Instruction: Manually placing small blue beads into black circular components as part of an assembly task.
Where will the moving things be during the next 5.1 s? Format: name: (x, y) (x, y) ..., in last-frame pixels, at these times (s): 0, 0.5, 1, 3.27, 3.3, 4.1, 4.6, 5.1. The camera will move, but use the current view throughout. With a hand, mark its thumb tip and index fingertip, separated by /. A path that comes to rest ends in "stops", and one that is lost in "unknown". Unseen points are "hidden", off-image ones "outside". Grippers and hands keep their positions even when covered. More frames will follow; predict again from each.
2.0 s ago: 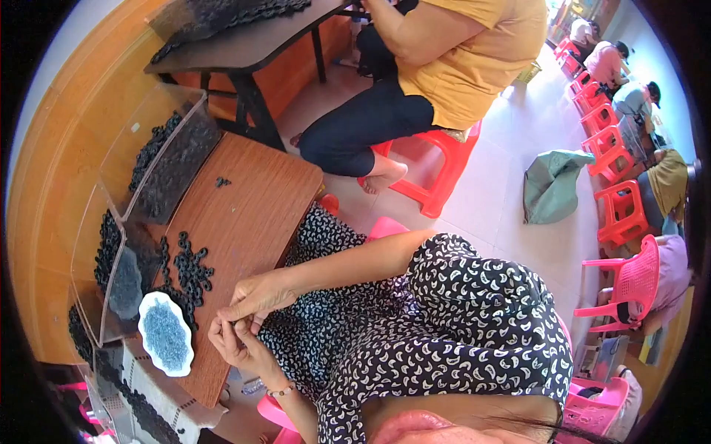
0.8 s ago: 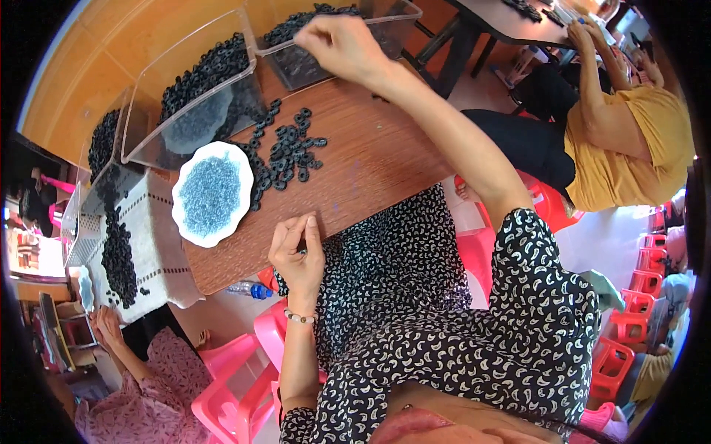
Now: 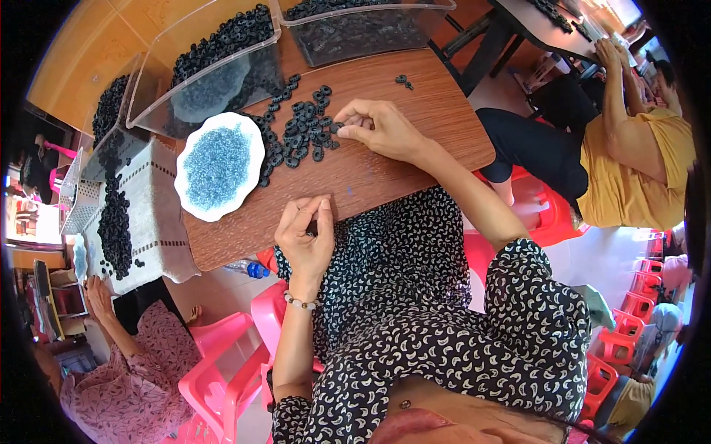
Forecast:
black oval ring component: (336, 128) (324, 190) (308, 195) (275, 190) (269, 189) (302, 214) (314, 213) (313, 214)
small translucent blue bead: hidden hidden hidden (246, 139) (247, 142) (310, 205) hidden hidden
left hand: (325, 202)/(324, 195) (330, 202)/(316, 178) (320, 200)/(309, 182) (289, 190)/(282, 173) (283, 190)/(274, 172) (311, 217)/(301, 198) (324, 219)/(316, 204) (322, 217)/(315, 202)
right hand: (341, 133)/(341, 124) (335, 193)/(322, 177) (312, 180)/(308, 174) (241, 136)/(247, 142) (242, 137)/(249, 144) (317, 201)/(323, 200) (324, 170)/(328, 164) (327, 135)/(322, 130)

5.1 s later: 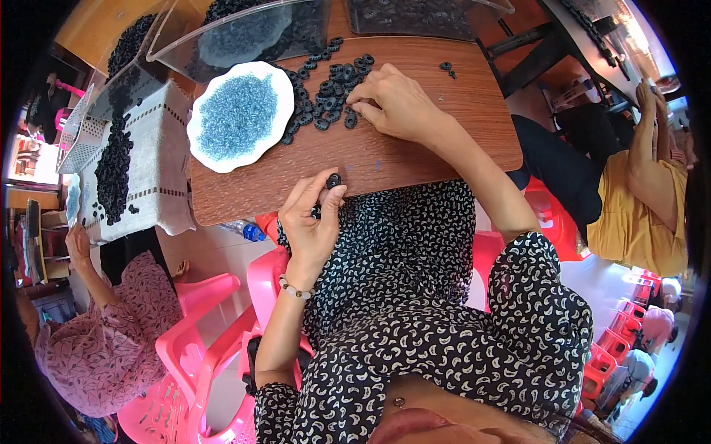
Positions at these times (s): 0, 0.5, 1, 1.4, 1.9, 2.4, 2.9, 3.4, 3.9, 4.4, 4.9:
black oval ring component: (333, 181) (335, 180) (347, 186) (352, 188) (361, 193) (368, 198) (363, 191) (361, 190) (363, 193) (366, 199) (369, 203)
small black insert piece: hidden hidden (368, 166) (364, 183) (367, 188) hidden hidden hidden hidden hidden hidden
left hand: (341, 187)/(335, 171) (342, 187)/(335, 171) (354, 196)/(348, 176) (356, 196)/(355, 176) (362, 198)/(363, 178) (366, 204)/(368, 186) (366, 201)/(363, 176) (363, 200)/(361, 178) (363, 199)/(365, 181) (360, 205)/(367, 189) (356, 208)/(369, 190)
right hand: (358, 107)/(354, 101) (356, 109)/(354, 102) (378, 166)/(370, 159) (373, 183)/(369, 179) (374, 188)/(372, 185) (382, 193)/(389, 189) (378, 183)/(377, 180) (374, 187)/(369, 180) (376, 193)/(375, 189) (380, 198)/(384, 195) (379, 201)/(384, 198)

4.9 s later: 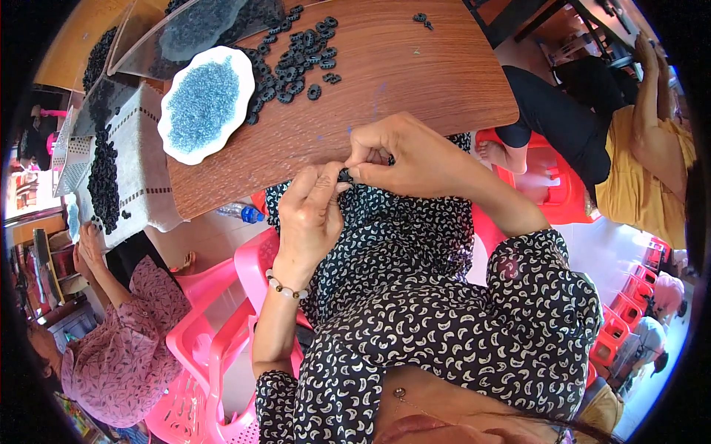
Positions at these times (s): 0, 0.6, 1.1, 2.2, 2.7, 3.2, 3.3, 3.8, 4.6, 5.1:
black oval ring component: (345, 175) (336, 168) (334, 169) (334, 166) (337, 168) (342, 175) (345, 175) (335, 164) (341, 168) (339, 160)
left hand: (334, 182)/(344, 161) (340, 176)/(336, 154) (340, 174)/(334, 152) (338, 172)/(333, 154) (339, 174)/(337, 155) (343, 180)/(341, 163) (344, 179)/(341, 162) (342, 173)/(336, 154) (342, 175)/(339, 154) (352, 175)/(334, 154)
right hand: (356, 172)/(361, 168) (356, 171)/(339, 153) (352, 160)/(341, 149) (345, 158)/(343, 150) (348, 160)/(343, 151) (350, 170)/(354, 164) (354, 174)/(358, 166) (350, 141)/(339, 141) (346, 142)/(329, 179) (344, 114)/(332, 174)

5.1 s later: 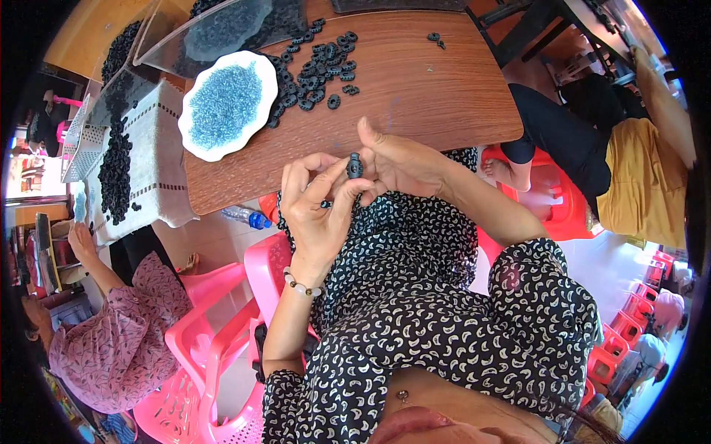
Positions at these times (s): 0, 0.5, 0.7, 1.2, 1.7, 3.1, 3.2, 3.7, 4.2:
black oval ring component: (354, 166) (352, 164) (348, 124) (337, 3) hidden hidden hidden hidden hidden
black oval ring component: hidden hidden hidden hidden hidden (283, 152) (268, 156) (280, 154) (282, 152)
left hand: (365, 182)/(349, 160) (358, 175)/(345, 153) (340, 164)/(336, 153) (340, 160)/(336, 158) (340, 160)/(337, 161) (286, 161)/(279, 142) (268, 163)/(267, 144) (279, 159)/(282, 147) (284, 158)/(285, 145)
right hand: (362, 123)/(346, 180) (350, 154)/(357, 176) (346, 111)/(349, 140) outside (361, 78)/(363, 76) (298, 128)/(297, 125) (284, 100)/(290, 96) (257, 54)/(252, 51) (264, 55)/(259, 55)

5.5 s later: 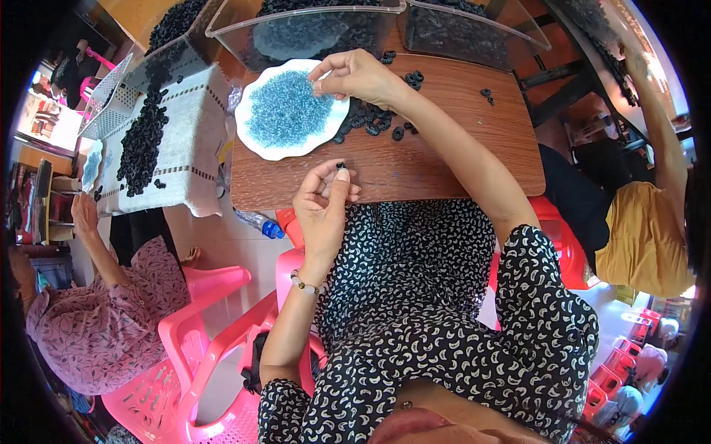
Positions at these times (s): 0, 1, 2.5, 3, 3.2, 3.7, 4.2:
left hand: (344, 173)/(342, 161) (306, 106)/(295, 98) (296, 93)/(297, 103) (292, 85)/(300, 98) (282, 85)/(292, 98) (280, 74)/(294, 86) (292, 71)/(306, 72)
right hand: (314, 90)/(312, 82) (303, 87)/(307, 86) (308, 84)/(305, 80) (306, 78)/(300, 69) (305, 74)/(301, 62) (298, 75)/(298, 75) (321, 58)/(316, 61)

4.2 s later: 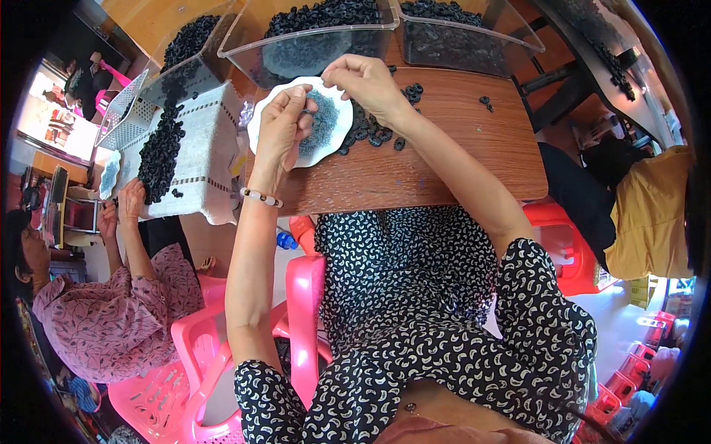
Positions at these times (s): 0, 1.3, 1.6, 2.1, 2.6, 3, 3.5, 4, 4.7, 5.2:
small black insert piece: hidden (418, 139) (418, 139) (418, 139) (413, 137) (411, 164) (410, 190) (409, 186) stops
left hand: (300, 88)/(314, 90) (398, 190)/(402, 172) (395, 191)/(399, 173) (400, 193)/(407, 174) (404, 192)/(407, 173) (397, 190)/(397, 169) (402, 194)/(406, 177) (404, 199)/(406, 174) (398, 196)/(399, 180) (398, 192)/(399, 177)
right hand: (325, 76)/(322, 79) (411, 183)/(406, 174) (410, 194)/(402, 179) (416, 185)/(413, 172) (420, 139)/(420, 130) (418, 168)/(418, 167) (417, 194)/(418, 193) (414, 189)/(413, 187) (410, 187)/(412, 188) (411, 184)/(409, 189)

